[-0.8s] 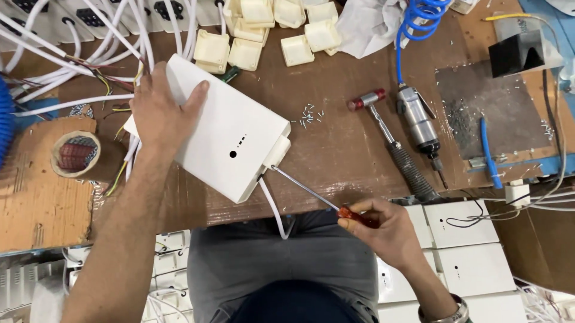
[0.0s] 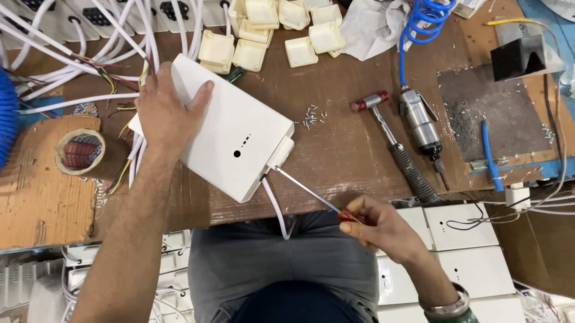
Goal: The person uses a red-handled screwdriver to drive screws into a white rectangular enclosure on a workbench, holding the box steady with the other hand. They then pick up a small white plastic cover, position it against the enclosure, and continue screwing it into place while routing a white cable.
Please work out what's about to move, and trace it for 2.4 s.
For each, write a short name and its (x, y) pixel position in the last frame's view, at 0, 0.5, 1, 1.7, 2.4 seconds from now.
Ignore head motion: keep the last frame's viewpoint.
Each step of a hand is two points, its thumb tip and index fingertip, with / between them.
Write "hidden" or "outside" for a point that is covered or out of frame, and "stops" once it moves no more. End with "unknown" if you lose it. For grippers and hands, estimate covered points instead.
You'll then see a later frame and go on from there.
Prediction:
right hand: (343, 228)/(347, 219) (341, 229)/(351, 211) (342, 222)/(349, 209) (348, 209)/(346, 226) (347, 216)/(353, 198)

